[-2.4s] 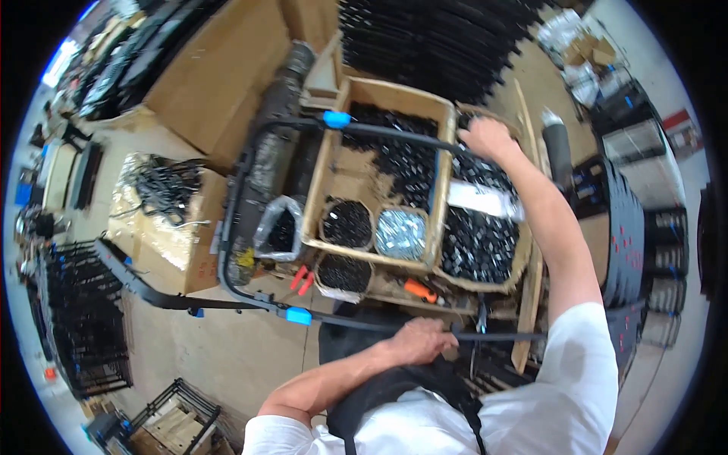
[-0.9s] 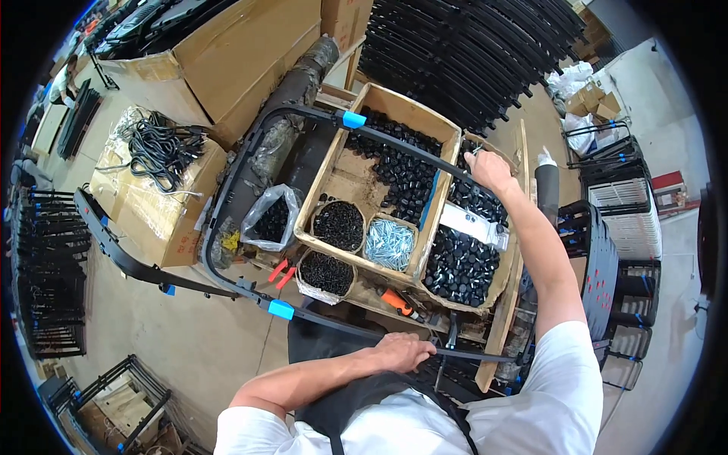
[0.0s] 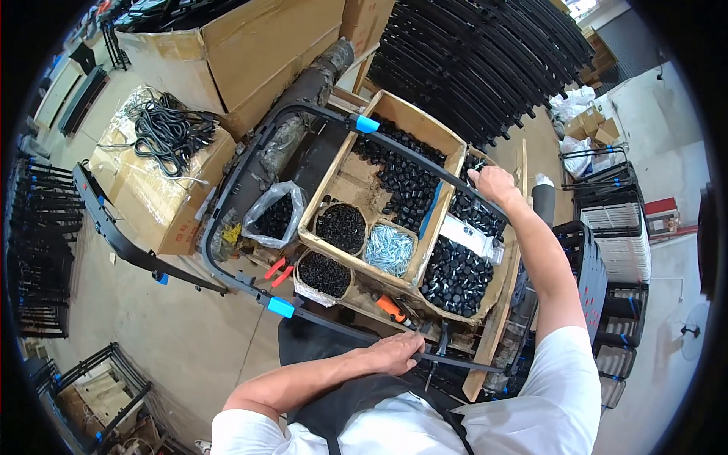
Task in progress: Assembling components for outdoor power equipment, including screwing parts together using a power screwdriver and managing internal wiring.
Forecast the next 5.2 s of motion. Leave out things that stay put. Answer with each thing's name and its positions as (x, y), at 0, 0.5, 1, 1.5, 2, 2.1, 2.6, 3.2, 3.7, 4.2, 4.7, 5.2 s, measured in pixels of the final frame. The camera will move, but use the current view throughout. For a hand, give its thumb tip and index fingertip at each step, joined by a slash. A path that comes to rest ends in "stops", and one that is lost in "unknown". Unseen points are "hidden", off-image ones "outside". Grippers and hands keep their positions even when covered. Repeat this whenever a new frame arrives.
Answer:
black U-shaped tube frame with blue clips: (307, 316) (307, 317) (307, 318) (310, 316) (311, 314) (319, 308) (324, 303) (343, 309) (339, 307) (329, 317) (325, 316) (324, 310)
black power cord with white and green leads: hidden hidden hidden hidden hidden hidden hidden (167, 123) (77, 143) (295, 289) (288, 272) (291, 265)
metal screw clamp: (439, 353) (439, 353) (439, 353) (439, 353) hidden hidden hidden hidden (435, 344) (438, 348) (436, 340) (434, 335)
left hand: (415, 362)/(422, 346) (419, 358)/(425, 349) (415, 367)/(418, 352) (414, 366)/(420, 351) (416, 372)/(423, 343) (419, 369)/(421, 345) (230, 192)/(234, 182) (170, 100)/(172, 110) (81, 141)/(100, 129) (284, 311)/(281, 308) (280, 291)/(274, 280) (281, 279)/(271, 273)
right hand: (472, 181)/(484, 174) (473, 171)/(486, 177) (486, 194)/(488, 186) (490, 187)/(489, 186) (471, 182)/(476, 172) (470, 179)/(475, 174) (465, 225)/(470, 208) (423, 341)/(439, 345) (427, 361)/(435, 351) (430, 364)/(434, 359) (420, 346)/(432, 349) (416, 342)/(432, 342)

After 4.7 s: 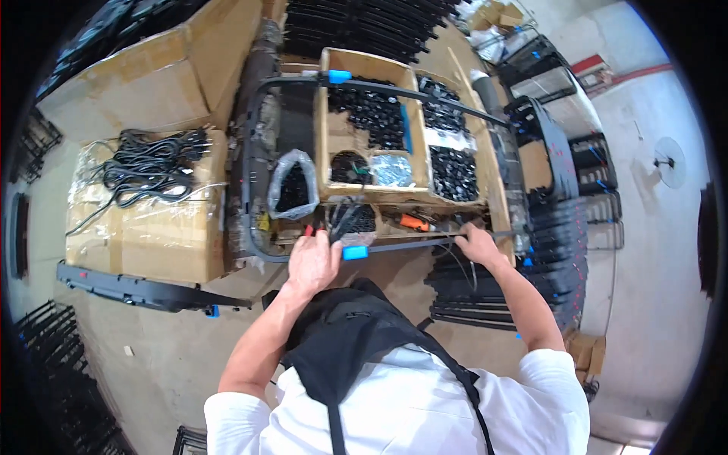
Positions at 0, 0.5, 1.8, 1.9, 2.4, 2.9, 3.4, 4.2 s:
black power cord with white and green leads: (338, 225) (337, 219) (339, 213) stops
left hand: (340, 246)/(329, 239) (335, 235)/(322, 236) (339, 231)/(325, 233) stops
right hand: (461, 237)/(469, 236) (456, 235)/(466, 230) (467, 256)/(477, 246) (471, 262)/(479, 249) (479, 247)/(479, 240) (477, 241)/(477, 241) stops

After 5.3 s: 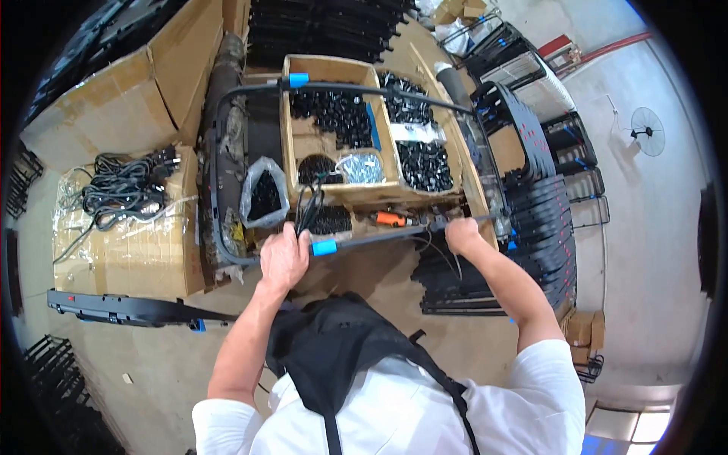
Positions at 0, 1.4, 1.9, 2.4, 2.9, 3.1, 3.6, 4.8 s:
black power cord with white and green leads: (306, 214) (350, 245) (370, 268) (379, 327) (364, 359) (347, 335) (323, 318) (315, 311)
left hand: (306, 231)/(294, 235) (351, 269)/(361, 286) (377, 286)/(391, 293) (355, 343)/(343, 331) (278, 356)/(269, 327) (303, 336)/(297, 298) (277, 288)/(301, 283) (300, 302)/(305, 306)
right hand: (447, 233)/(449, 228) (367, 124)/(363, 130) (363, 140)/(361, 150) (414, 199)/(383, 205) (399, 363)/(376, 369) (385, 348)/(365, 351) (350, 329)/(340, 327) (304, 300)/(305, 295)

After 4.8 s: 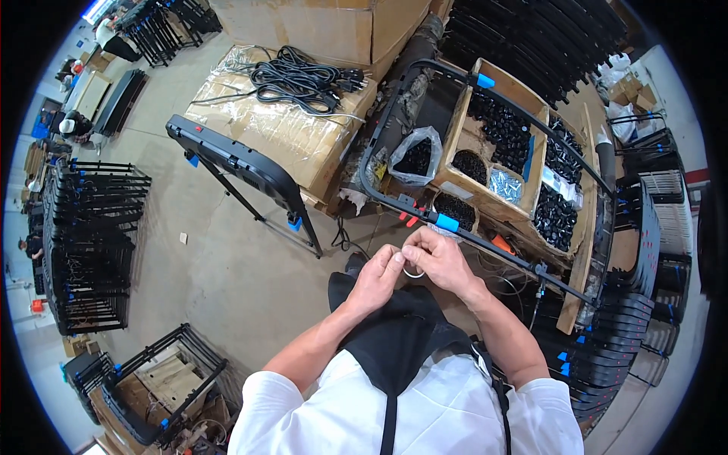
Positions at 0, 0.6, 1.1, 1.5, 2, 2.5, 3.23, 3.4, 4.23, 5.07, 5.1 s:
black power cord with white and green leads: (407, 268) (388, 242) (388, 239) (382, 233) (383, 230) (382, 229) (387, 233) (393, 231) (381, 237) (396, 204) (396, 201)
left hand: (400, 254)/(400, 261) (382, 220)/(383, 224) (385, 218)/(383, 221) (383, 219)/(381, 223) (377, 220)/(379, 223) (377, 221)/(378, 223) (382, 220)/(386, 219) (384, 221)/(384, 221) (359, 263)/(363, 270) (385, 221)/(393, 226) (385, 221)/(392, 225)
right hand: (406, 252)/(408, 250) (391, 245)/(392, 248) (392, 246)/(393, 248) (389, 240)/(389, 234) (388, 238)/(386, 225) (385, 237)/(384, 227) (390, 238)/(387, 235) (410, 229)/(413, 223) (410, 183)/(407, 189) (438, 157)/(425, 165) (435, 158)/(422, 168)

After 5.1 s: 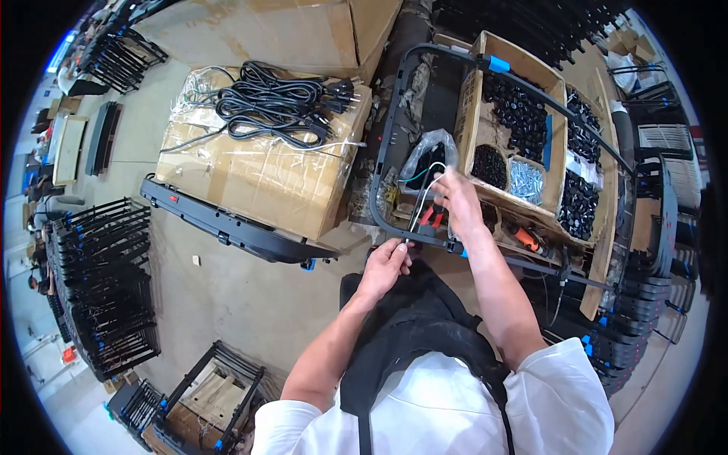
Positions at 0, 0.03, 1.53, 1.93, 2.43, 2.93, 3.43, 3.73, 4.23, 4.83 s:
black power cord with white and green leads: (414, 222) (414, 219) (401, 214) (402, 213) (404, 219) (414, 212) (413, 212) (413, 209) (410, 212) (410, 216)
small black strain relief clip: hidden hidden hidden hidden hidden hidden (443, 186) (424, 216) (388, 270) (408, 247)
right hand: (456, 163)/(440, 169) (453, 166)/(437, 173) (398, 179)/(404, 185) (400, 186)/(403, 191) (431, 179)/(432, 179) (433, 170)/(435, 169) (444, 184)/(444, 184) (400, 265)/(399, 256) (398, 275)/(399, 265) (413, 238)/(405, 237)

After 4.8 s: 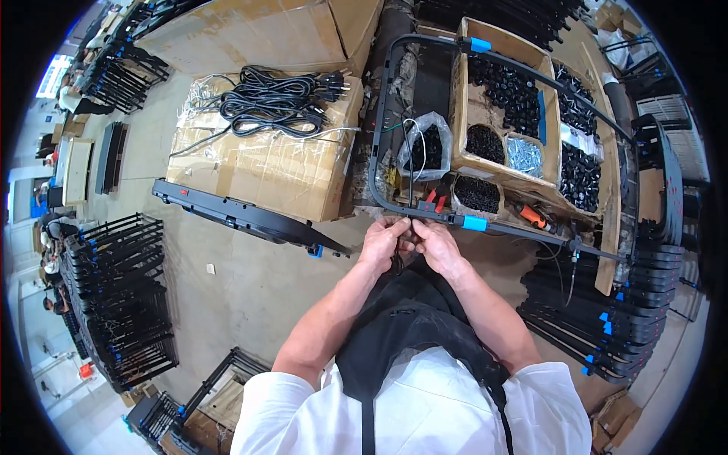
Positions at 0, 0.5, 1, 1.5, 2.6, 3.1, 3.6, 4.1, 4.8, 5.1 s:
black power cord with white and green leads: (411, 200) (412, 200) (421, 190) (401, 230) (400, 231) (407, 222) (427, 224) (407, 219) (396, 216) (402, 202)
red-handled pliers: (437, 199) (437, 199) (437, 199) (437, 199) (437, 199) (437, 199) (453, 197) (424, 254) (418, 262) (422, 261)
left hand: (405, 220)/(404, 224) (406, 226)/(409, 231) (407, 226)/(409, 227) (407, 229)/(406, 224) (402, 233)/(406, 233) (398, 236)/(402, 235) (421, 234)/(425, 236) (404, 230)/(409, 235) (395, 224)/(403, 224) (391, 192)/(387, 192)
right hand: (416, 221)/(409, 221) (415, 227)/(408, 223) (409, 227)/(408, 220) (405, 226)/(404, 219) (409, 229)/(403, 224) (415, 251)/(417, 235) (448, 208)/(457, 215) (421, 269)/(433, 248) (416, 281)/(424, 236) (416, 275)/(424, 237)

